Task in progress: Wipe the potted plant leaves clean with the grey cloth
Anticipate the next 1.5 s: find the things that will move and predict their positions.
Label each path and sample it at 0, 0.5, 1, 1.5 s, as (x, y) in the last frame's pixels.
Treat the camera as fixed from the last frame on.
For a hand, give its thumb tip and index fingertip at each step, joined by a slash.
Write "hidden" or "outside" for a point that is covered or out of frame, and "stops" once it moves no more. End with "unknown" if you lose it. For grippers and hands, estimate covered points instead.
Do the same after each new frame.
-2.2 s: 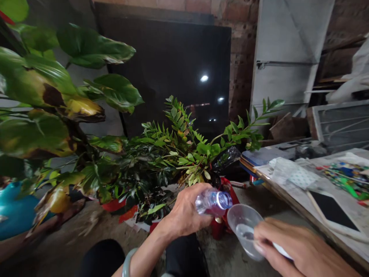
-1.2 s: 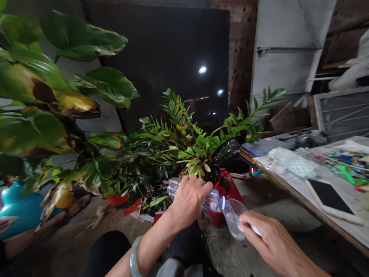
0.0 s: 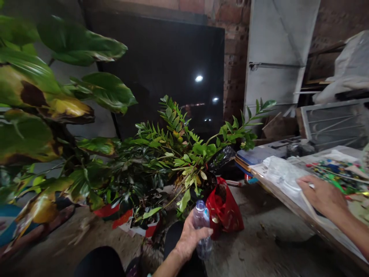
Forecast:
clear plastic water bottle: (202, 227) (204, 227) (207, 228) (211, 226)
clear plastic cup: (293, 182) (293, 184) (284, 181) hidden
left hand: (215, 230)/(209, 211) (218, 238)/(209, 215) (221, 240)/(211, 217) (224, 248)/(215, 219)
right hand: (300, 180)/(297, 186) (301, 181)/(299, 189) (285, 184)/(283, 185) (211, 201)/(206, 194)

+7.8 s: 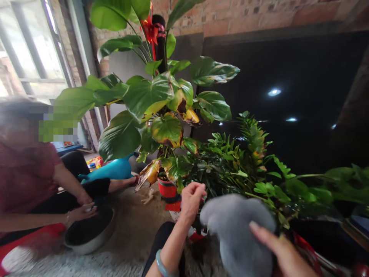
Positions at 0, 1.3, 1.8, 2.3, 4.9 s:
grey and yellow cloth: (239, 231) (210, 219) (204, 201) (215, 216) (220, 214)
left hand: (209, 184)/(207, 194) (193, 187)/(201, 189) unknown
right hand: (250, 214)/(237, 214) (213, 202)/(210, 206) (207, 187)/(205, 190) (215, 206)/(216, 200) (220, 198)/(220, 194)

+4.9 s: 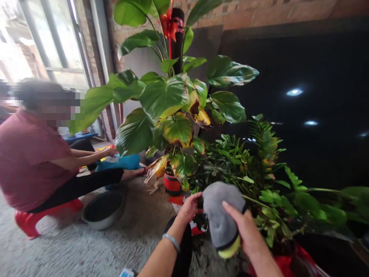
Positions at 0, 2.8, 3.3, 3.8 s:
grey and yellow cloth: (223, 217) (218, 212) (237, 217) (241, 220)
right hand: (224, 203)/(223, 197) (225, 199)/(223, 197) (242, 206)/(242, 207) (245, 207)/(246, 208)

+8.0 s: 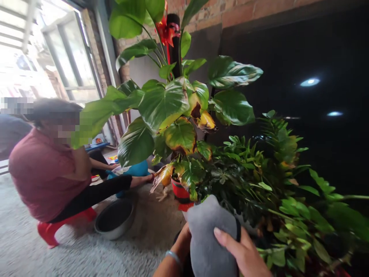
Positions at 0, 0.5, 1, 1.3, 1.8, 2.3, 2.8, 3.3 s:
grey and yellow cloth: (211, 237) (227, 243) (225, 242) (263, 201) (260, 194) (267, 194) (259, 194) (260, 207)
right hand: (218, 224)/(218, 218) (240, 225)/(235, 223) (239, 228)/(236, 225) (263, 202)/(260, 201) (261, 200)/(259, 201) (267, 198)/(263, 197) (270, 195)/(266, 194) (269, 201)/(267, 200)

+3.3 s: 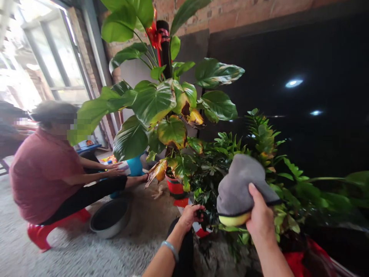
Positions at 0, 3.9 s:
grey and yellow cloth: (242, 190) (224, 230)
left hand: (202, 204)/(202, 208) (202, 194)/(202, 193)
right hand: (248, 183)/(248, 185) (234, 208)/(235, 208)

